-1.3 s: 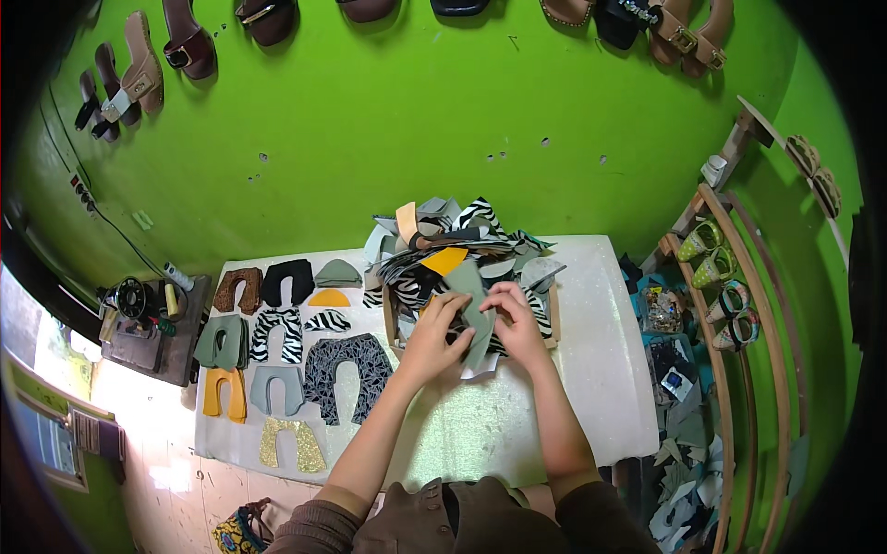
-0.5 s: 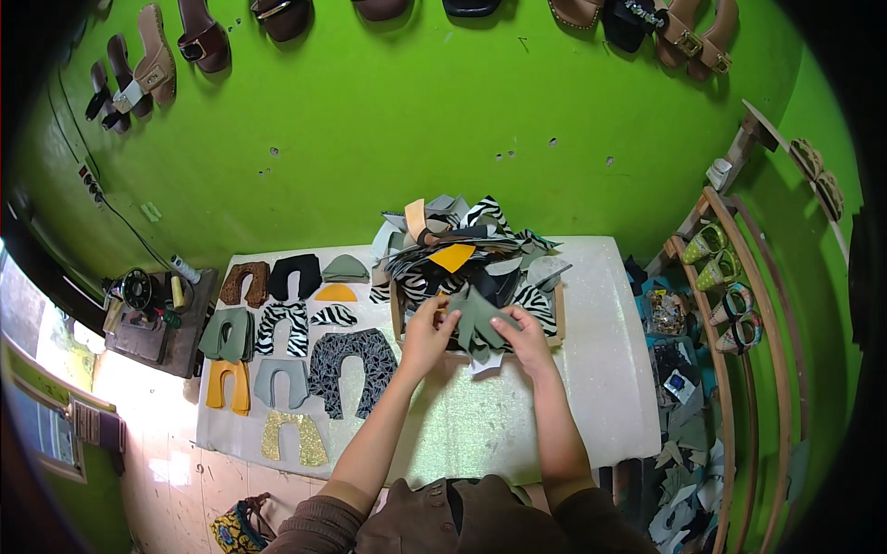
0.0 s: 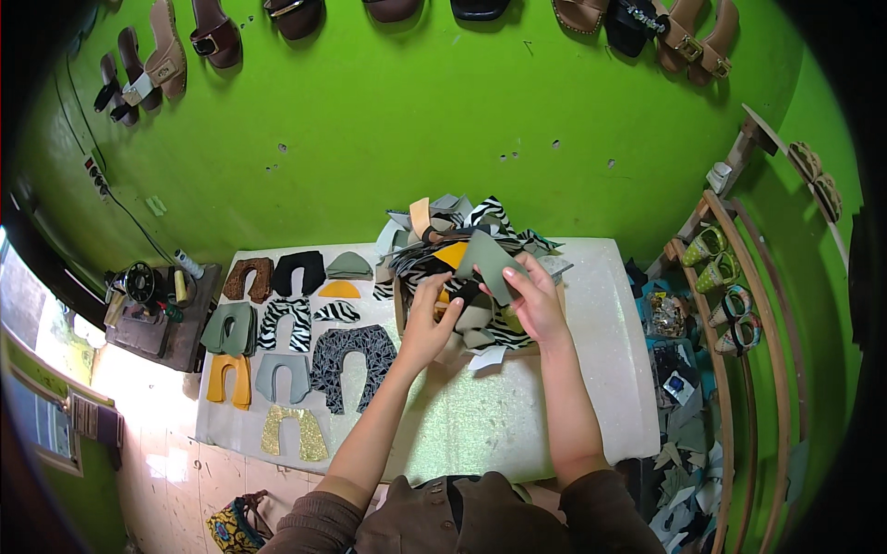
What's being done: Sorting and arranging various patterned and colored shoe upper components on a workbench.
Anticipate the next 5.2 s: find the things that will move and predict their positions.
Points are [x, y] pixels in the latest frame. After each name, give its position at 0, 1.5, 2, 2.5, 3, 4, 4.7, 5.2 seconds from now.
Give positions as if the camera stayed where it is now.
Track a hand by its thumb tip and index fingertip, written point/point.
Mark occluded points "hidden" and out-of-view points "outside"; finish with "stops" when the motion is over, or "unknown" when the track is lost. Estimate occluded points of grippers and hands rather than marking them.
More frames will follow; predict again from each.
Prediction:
green U-shaped shoe upper: [489, 263] [459, 313] [449, 329] [444, 369] [435, 358] [291, 348] [232, 313] [232, 312]
left hand: [459, 301]/[447, 276] [417, 310]/[445, 313] [438, 333]/[446, 315] [432, 371]/[432, 368] [417, 346]/[421, 350] [273, 365]/[290, 356] [218, 326]/[219, 315] [250, 353]/[254, 329]
right hand: [509, 268]/[510, 268] [476, 307]/[453, 299] [465, 327]/[459, 308] [442, 389]/[434, 356] [446, 386]/[437, 383] [307, 368]/[303, 355] [246, 329]/[254, 315] [269, 351]/[266, 329]

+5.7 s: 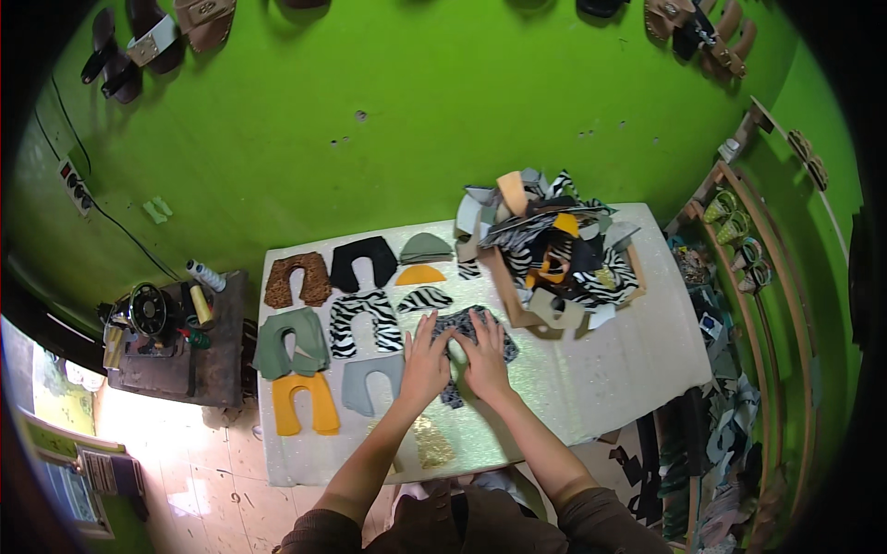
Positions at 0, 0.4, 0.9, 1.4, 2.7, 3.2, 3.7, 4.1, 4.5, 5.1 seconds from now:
green U-shaped shoe upper: [553, 309] [553, 309] [563, 306] [556, 267] [511, 323] [434, 347] [310, 339] [280, 321] stops
left hand: [439, 358]/[449, 329] [529, 340]/[537, 302] [546, 314]/[546, 304] [529, 279]/[535, 270] [478, 335]/[496, 335] [404, 373]/[416, 359] [293, 359]/[302, 345] [264, 340]/[268, 325] [271, 357]/[265, 337] [291, 346]/[280, 325]
right hand: [472, 357]/[455, 330] [554, 326]/[547, 302] [570, 311]/[562, 297] [579, 265]/[569, 270] [536, 324]/[524, 317] [463, 349]/[454, 339] [345, 352]/[336, 336] [312, 326]/[307, 310] [319, 333]/[318, 317] [302, 349]/[299, 326]

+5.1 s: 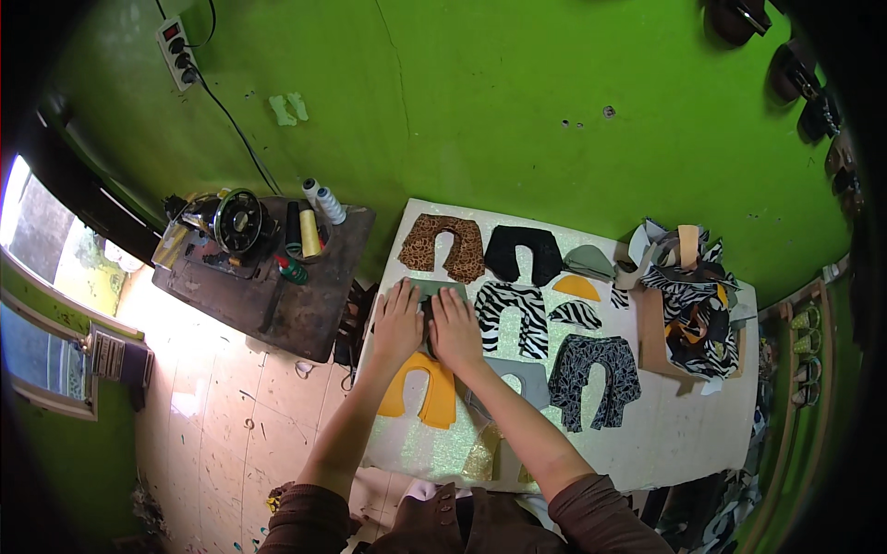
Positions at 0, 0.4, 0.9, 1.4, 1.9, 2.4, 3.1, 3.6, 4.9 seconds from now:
zebra-print shoe upper: hidden hidden hidden hidden [709, 353] [688, 349] [732, 362] [704, 385] [654, 364]
left hand: [419, 315]/[414, 288] [417, 320]/[414, 290] [465, 334]/[467, 304] [610, 370]/[614, 346] [665, 374]/[669, 351] [664, 363]/[665, 343] [684, 352]/[679, 340] [699, 358]/[692, 343] [635, 374]/[638, 365]
right hand: [435, 324]/[439, 298] [425, 334]/[434, 304] [487, 346]/[493, 318] [613, 373]/[620, 351] [684, 368]/[686, 354] [690, 360]/[696, 345] [733, 362]/[734, 355] [700, 402]/[697, 407] [659, 380]/[659, 362]

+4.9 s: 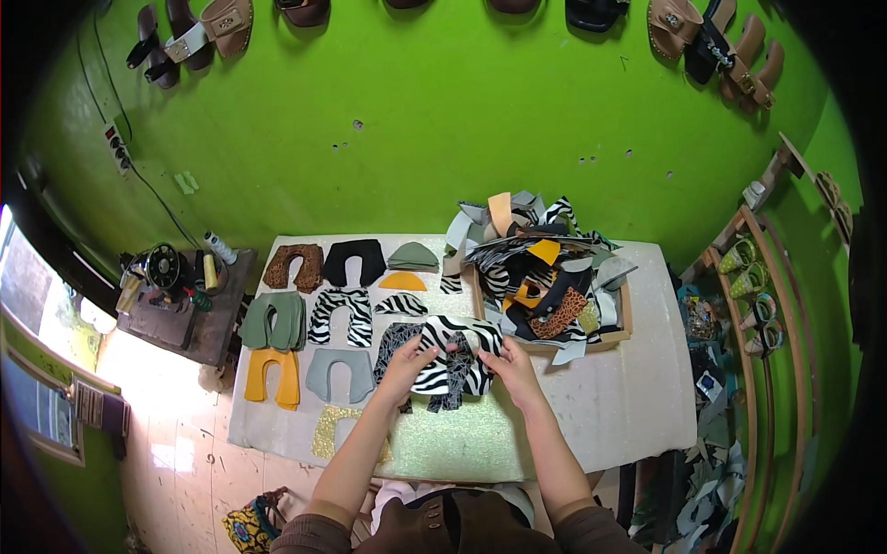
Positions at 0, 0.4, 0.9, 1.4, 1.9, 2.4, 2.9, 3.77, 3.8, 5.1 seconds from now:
zebra-print shoe upper: [456, 334] [427, 308] [354, 305] [349, 301] [341, 300] stops
yellow shoe upper: [543, 251] [543, 251] [543, 251] [543, 251] [543, 251] [543, 251] [563, 248] [538, 278] stops
left hand: [439, 347]/[447, 339] [404, 322]/[414, 318] [335, 325]/[328, 315] [342, 331]/[331, 312] [400, 328]/[396, 305] [467, 296]/[459, 272] [475, 289]/[467, 267] [491, 279]/[492, 293] [491, 277]/[492, 290] [508, 297]/[505, 292]
right hand: [483, 352]/[485, 336] [464, 329]/[467, 315] [382, 328]/[390, 306] [366, 335]/[368, 317] [411, 326]/[406, 308] [473, 280]/[470, 266] [529, 262]/[527, 250] [532, 321]/[517, 314] [531, 316]/[513, 306] [562, 282]/[548, 274]

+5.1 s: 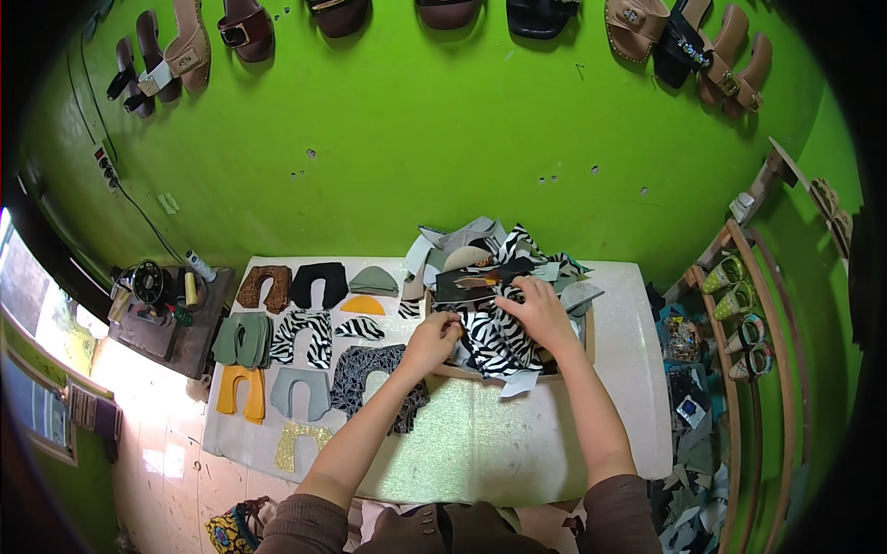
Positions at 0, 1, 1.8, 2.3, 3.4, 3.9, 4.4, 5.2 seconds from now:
zebra-print shoe upper: [485, 330] [443, 307] [347, 329] [305, 329] stops
left hand: [458, 325]/[457, 320] [434, 323]/[436, 319] [338, 353]/[345, 343] [304, 351]/[309, 348] [311, 341]/[298, 313] [312, 340]/[305, 317] [317, 347]/[304, 324] [346, 372]/[344, 351]
right hand: [515, 310]/[501, 301] [466, 314]/[481, 284] [382, 340]/[381, 332] [337, 359]/[337, 355] [325, 346]/[329, 326] [324, 336]/[324, 316] [320, 346]/[326, 326] [353, 375]/[356, 352]

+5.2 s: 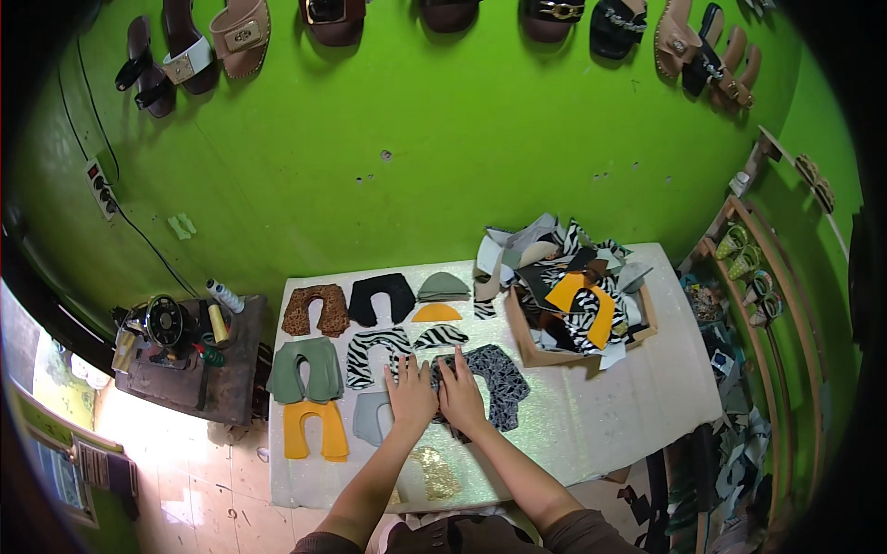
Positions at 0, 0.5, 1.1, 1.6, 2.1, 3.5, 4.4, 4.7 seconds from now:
gray shoe upper: hidden hidden hidden hidden hidden [590, 270] [587, 264] [561, 285]
yellow shoe upper: [579, 289] [579, 289] [579, 289] [576, 284] [577, 285] hidden [655, 298] [655, 298]
left hand: [431, 384]/[424, 363] [494, 375]/[487, 359] [531, 352]/[526, 334] [544, 325]/[536, 310] [553, 328]/[539, 311] [587, 315]/[582, 291] [590, 296]/[582, 283] [565, 297]/[558, 279]
right hand: [443, 385]/[442, 361] [513, 382]/[503, 362] [535, 331]/[528, 306] [574, 291]/[570, 264] [564, 318]/[568, 303] [612, 275]/[601, 262] [595, 283]/[596, 264] [572, 324]/[569, 292]

